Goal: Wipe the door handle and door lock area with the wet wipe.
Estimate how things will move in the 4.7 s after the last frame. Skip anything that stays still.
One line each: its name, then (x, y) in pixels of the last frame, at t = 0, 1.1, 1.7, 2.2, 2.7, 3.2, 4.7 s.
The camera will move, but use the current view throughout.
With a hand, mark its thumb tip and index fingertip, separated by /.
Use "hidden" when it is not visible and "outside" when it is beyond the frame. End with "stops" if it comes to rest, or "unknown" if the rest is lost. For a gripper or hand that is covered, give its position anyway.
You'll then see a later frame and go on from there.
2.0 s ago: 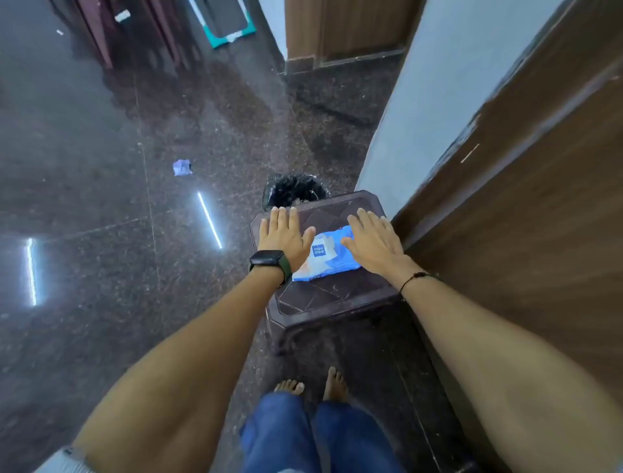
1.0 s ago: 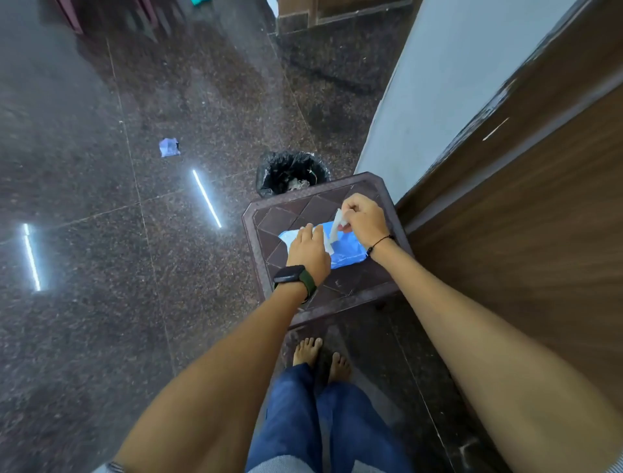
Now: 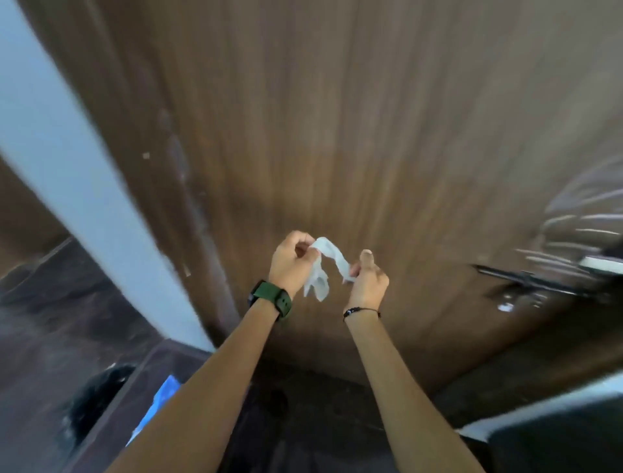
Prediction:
white wet wipe: (326, 256) outside outside outside outside outside outside
left hand: (315, 251)/(318, 245) outside (597, 243)/(602, 251) (591, 245)/(599, 254) stops
right hand: (363, 254)/(353, 274) outside outside outside outside outside outside

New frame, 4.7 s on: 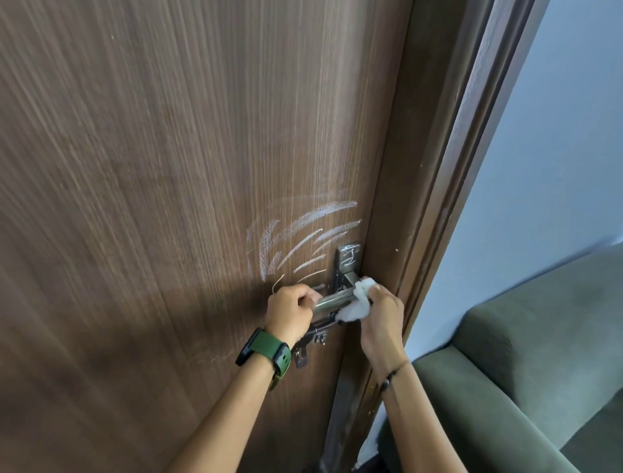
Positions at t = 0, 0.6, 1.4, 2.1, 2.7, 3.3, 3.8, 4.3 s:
white wet wipe: (357, 302) (363, 309) (356, 303) (346, 308) (320, 309) (313, 309) (326, 319) (305, 303)
left hand: (312, 292)/(322, 295) (312, 291)/(319, 294) (311, 294)/(320, 296) (304, 296)/(320, 297) (299, 316)/(312, 290) (296, 319)/(309, 293) (304, 316)/(315, 300) (300, 326)/(317, 308)
right hand: (366, 288)/(359, 278) (373, 287)/(349, 282) (376, 284)/(347, 281) (351, 301)/(336, 281) (327, 298)/(319, 288) (330, 306)/(305, 297) (333, 316)/(327, 301) (300, 305)/(313, 300)

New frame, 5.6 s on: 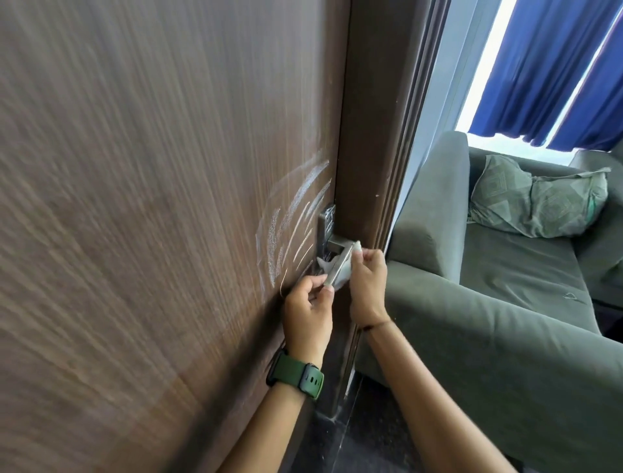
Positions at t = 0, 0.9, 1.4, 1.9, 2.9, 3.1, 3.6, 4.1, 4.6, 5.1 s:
white wet wipe: (339, 267) (329, 277) (332, 293) (324, 271) (325, 269) (326, 268) (330, 262) (327, 264) (320, 267) (321, 266)
left hand: (327, 285)/(329, 275) (331, 280)/(332, 260) (333, 281)/(321, 273) (334, 279)/(327, 264) (329, 283)/(328, 278) stops
right hand: (356, 245)/(353, 254) (321, 290)/(317, 284) (330, 272)/(330, 268) (331, 276)/(325, 277) (332, 259)/(331, 256) (333, 263)/(328, 260) (330, 262)/(332, 263) (327, 265)/(327, 271) (323, 257)/(327, 261) (321, 262)/(328, 268)

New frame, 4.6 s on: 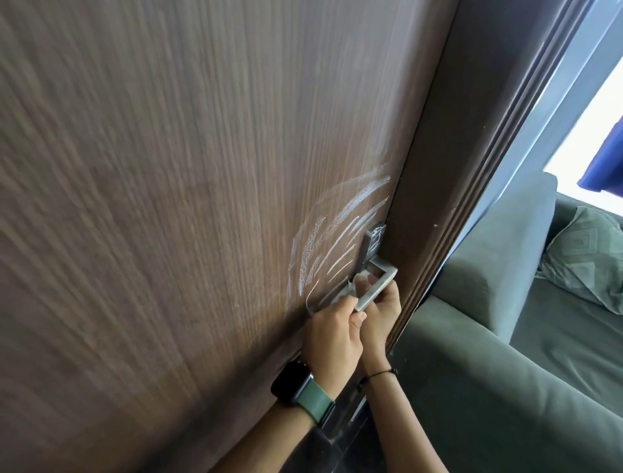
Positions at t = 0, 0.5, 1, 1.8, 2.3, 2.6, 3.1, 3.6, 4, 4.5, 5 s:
white wet wipe: (354, 287) (356, 286) (363, 285) (356, 287) (352, 285) (353, 284) (362, 284) (363, 258) (357, 270) (379, 248) (377, 248)
right hand: (360, 277)/(364, 282) (357, 282)/(362, 290) (366, 294)/(363, 288) (366, 277)/(368, 283) (361, 277)/(366, 285) (358, 280)/(363, 282) (362, 283)/(365, 292) (370, 260)/(363, 259) (366, 274)/(361, 279) (384, 251)/(380, 250) (384, 255)/(377, 255)

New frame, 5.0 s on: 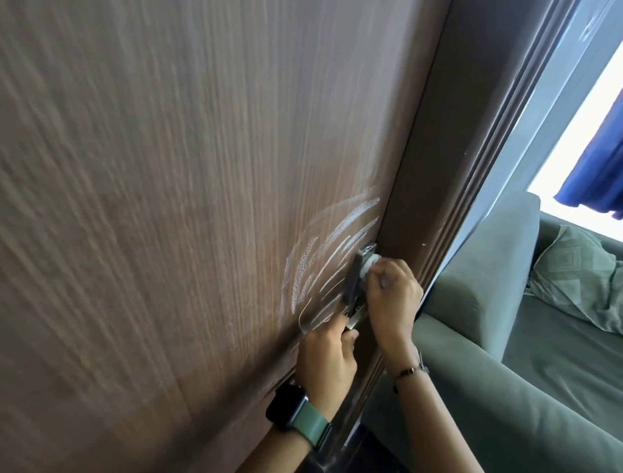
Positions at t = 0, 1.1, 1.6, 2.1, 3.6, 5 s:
white wet wipe: (369, 265) (364, 264) (363, 256) (370, 256) (357, 288) (369, 308)
right hand: (375, 272)/(369, 272) (377, 242)/(369, 251) (369, 251)/(363, 259) (376, 251)/(370, 248) (357, 272)/(364, 280) (349, 322)/(344, 312)

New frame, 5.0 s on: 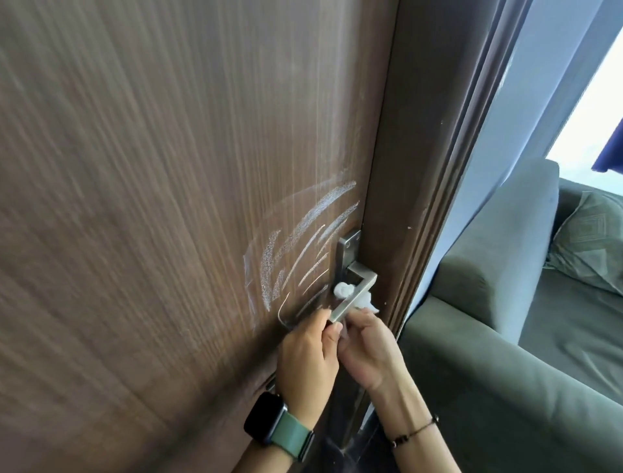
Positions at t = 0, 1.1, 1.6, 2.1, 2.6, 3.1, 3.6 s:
white wet wipe: (356, 297) (357, 287) (361, 280) (351, 303) (329, 296) (324, 252) (302, 218)
brown wooden door with metal lever handle: (180, 219) (180, 219) (180, 219) (180, 219) (167, 253) (118, 229) (152, 200)
left hand: (339, 322)/(336, 309) (340, 351)/(336, 352) (330, 354)/(330, 354) (334, 332)/(325, 343) (334, 325)/(320, 333) (295, 279)/(291, 279) (283, 270)/(280, 264)
right hand: (336, 313)/(329, 303) (353, 295)/(349, 281) (363, 293)/(356, 259) (350, 313)/(350, 279) (346, 294)/(342, 282) (317, 254)/(316, 243) (298, 215)/(292, 205)

